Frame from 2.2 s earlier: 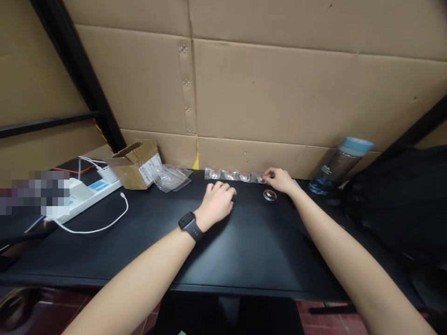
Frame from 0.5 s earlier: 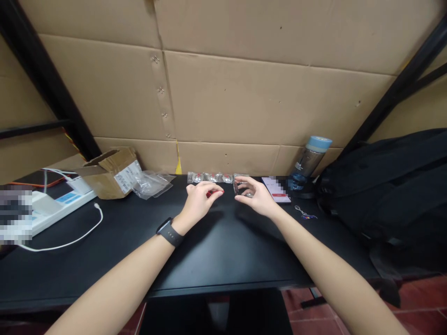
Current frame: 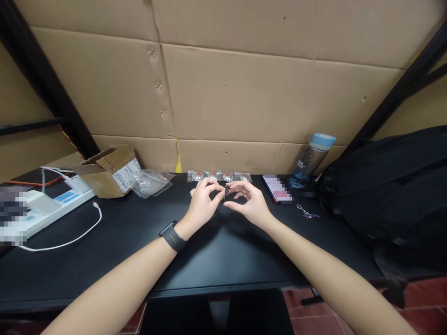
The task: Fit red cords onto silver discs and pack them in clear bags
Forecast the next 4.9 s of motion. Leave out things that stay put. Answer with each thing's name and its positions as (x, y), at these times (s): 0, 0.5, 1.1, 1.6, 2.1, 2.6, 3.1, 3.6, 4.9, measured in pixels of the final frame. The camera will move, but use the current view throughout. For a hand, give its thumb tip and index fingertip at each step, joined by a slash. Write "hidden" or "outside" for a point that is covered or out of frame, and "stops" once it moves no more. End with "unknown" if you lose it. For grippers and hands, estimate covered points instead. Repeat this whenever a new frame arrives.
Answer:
silver disc: (226, 194) (228, 194) (227, 194) (230, 195) (230, 196) (230, 201) (233, 215) stops
silver disc: hidden hidden hidden hidden hidden hidden hidden (251, 192) (240, 188)
short red cord: (223, 192) (226, 192) (225, 193) (227, 196) (228, 197) (231, 201) (235, 209) (238, 212) (238, 212)
left hand: (223, 192)/(224, 193) (224, 193)/(226, 194) (224, 193)/(225, 195) (226, 194)/(226, 196) (227, 195)/(227, 196) (229, 207)/(230, 202) (232, 214)/(233, 208) (207, 194)/(209, 192) (225, 197)/(224, 197)
right hand: (226, 206)/(231, 190) (226, 205)/(232, 194) (225, 204)/(230, 191) (232, 195)/(230, 198) (232, 198)/(230, 200) (233, 205)/(235, 207) (238, 208)/(240, 209) (253, 196)/(247, 187) (243, 197)/(242, 185)

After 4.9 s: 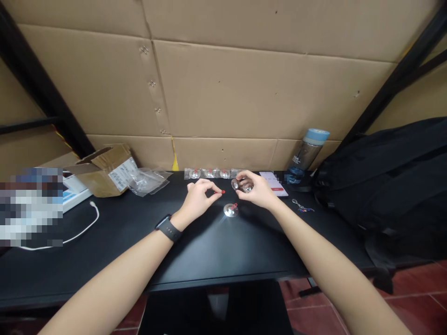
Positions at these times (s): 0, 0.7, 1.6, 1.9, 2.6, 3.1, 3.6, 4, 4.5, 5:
silver disc: (235, 184) (224, 190) (224, 189) (225, 191) (227, 194) (225, 196) (233, 199) stops
short red cord: (223, 192) (221, 190) (222, 190) (223, 192) (223, 196) (230, 195) (236, 198) stops
left hand: (221, 193)/(220, 194) (221, 190)/(221, 189) (220, 190)/(221, 190) (222, 191)/(223, 192) (229, 204)/(228, 189) (228, 205)/(227, 189) (204, 194)/(205, 194) (211, 197)/(214, 194) (173, 179)/(180, 172) (172, 170)/(173, 172)
right hand: (239, 193)/(237, 181) (226, 200)/(228, 188) (227, 192)/(226, 195) (228, 193)/(227, 197) (231, 196)/(232, 200) (237, 194)/(238, 197) (238, 190)/(238, 195) (246, 183)/(247, 192) (243, 195)/(232, 193) (239, 197)/(231, 195)

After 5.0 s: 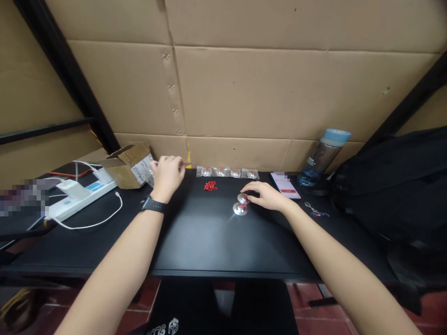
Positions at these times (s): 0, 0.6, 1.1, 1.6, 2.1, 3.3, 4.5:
silver disc: (240, 208) (240, 208) (238, 210) (233, 188) (235, 184) (235, 185) (258, 200)
silver disc: (243, 198) (244, 200) (245, 199) (242, 188) (238, 184) (237, 185) (258, 199)
short red cord: (244, 207) (240, 207) (238, 207) (230, 186) (231, 184) (232, 186) hidden
short red cord: (245, 196) (246, 199) (247, 196) (246, 186) (242, 184) (243, 189) (255, 199)
small clear plastic bag: (154, 169) (235, 184) (235, 184) hidden hidden hidden (240, 194)
left hand: (186, 167)/(187, 168) (241, 206)/(242, 201) (239, 205)/(239, 206) (230, 186)/(231, 187) (230, 185)/(231, 187) (230, 183)/(227, 187) (241, 219)/(249, 211)
right hand: (249, 197)/(241, 194) (247, 199)/(243, 199) (249, 197)/(248, 198) (246, 187)/(247, 190) (242, 186)/(242, 187) (235, 193)/(235, 179) (257, 209)/(258, 204)

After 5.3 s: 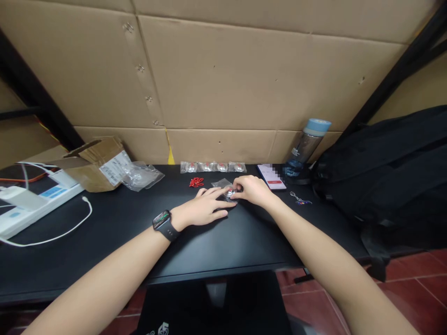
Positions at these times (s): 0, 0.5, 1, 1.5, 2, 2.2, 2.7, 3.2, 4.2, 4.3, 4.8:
silver disc: (231, 195) (226, 186) (223, 186) (223, 187) (223, 188) (223, 191) (223, 187) (222, 185) (183, 168) stops
silver disc: (232, 193) (227, 185) (224, 185) (224, 187) (224, 188) (224, 191) (224, 187) (223, 185) (183, 168) stops
small clear plastic bag: (224, 188) (226, 191) (225, 192) (224, 181) (223, 188) (223, 190) (223, 188) (222, 185) (183, 167) (180, 165) (178, 167)
left hand: (227, 213)/(236, 206) (225, 211)/(233, 206) (214, 193)/(220, 186) (215, 186)/(214, 191) (217, 188)/(215, 188) (219, 190)/(224, 187) (219, 189)/(221, 186) (218, 186)/(216, 185) unknown
right hand: (232, 197)/(236, 190) (229, 187)/(231, 184) (238, 193)/(234, 188) (234, 185)/(237, 188) (231, 187)/(230, 182) (235, 191)/(223, 187) (229, 186)/(225, 187) (227, 181)/(227, 187) (246, 174)/(243, 168) (246, 177)/(243, 171) (247, 186)/(241, 181)

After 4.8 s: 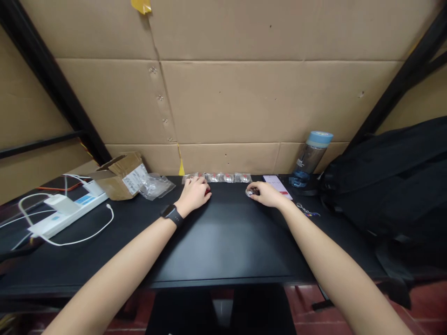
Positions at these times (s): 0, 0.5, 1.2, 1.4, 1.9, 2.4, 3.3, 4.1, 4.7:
silver disc: (250, 192) (250, 192) (238, 190) (229, 191) (223, 192) (222, 194) (226, 202) (232, 208) (232, 208)
short red cord: hidden hidden (217, 193) (221, 191) (222, 193) (223, 195) (231, 201) (236, 206) (236, 206)
left hand: (210, 193)/(209, 192) (206, 195)/(207, 195) (217, 192)/(217, 193) (220, 193)/(220, 191) (222, 193)/(223, 193) (221, 194)/(222, 195) (229, 205)/(230, 200) (208, 195)/(210, 191) (215, 193)/(215, 197)
right hand: (252, 196)/(247, 192) (253, 197)/(248, 192) (240, 197)/(237, 186) (232, 199)/(231, 186) (225, 202)/(227, 187) (224, 202)/(228, 195) (233, 200)/(234, 204) (248, 197)/(243, 188) (252, 196)/(248, 192)

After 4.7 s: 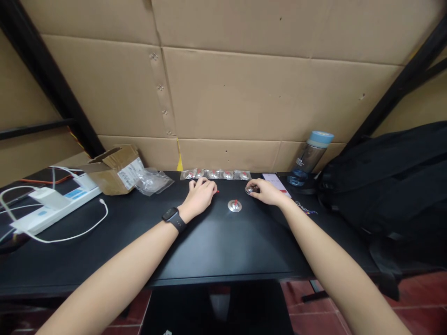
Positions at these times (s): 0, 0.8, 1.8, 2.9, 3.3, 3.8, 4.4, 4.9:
silver disc: (249, 190) (229, 185) (225, 188) (228, 189) (229, 193) (224, 199) (223, 202) (223, 197)
short red cord: (217, 191) (225, 187) (223, 189) (223, 190) (228, 192) (229, 196) (225, 198) (224, 193)
left hand: (215, 190)/(215, 194) (224, 188)/(225, 190) (222, 191)/(223, 192) (225, 190)/(225, 190) (224, 191)/(229, 189) (227, 199)/(229, 198) (224, 197)/(226, 201) (223, 194)/(223, 197)
right hand: (252, 194)/(247, 190) (230, 196)/(230, 182) (227, 200)/(229, 187) (231, 192)/(229, 192) (233, 194)/(232, 195) (233, 195)/(233, 197) (236, 204)/(235, 203) (234, 202)/(233, 202)

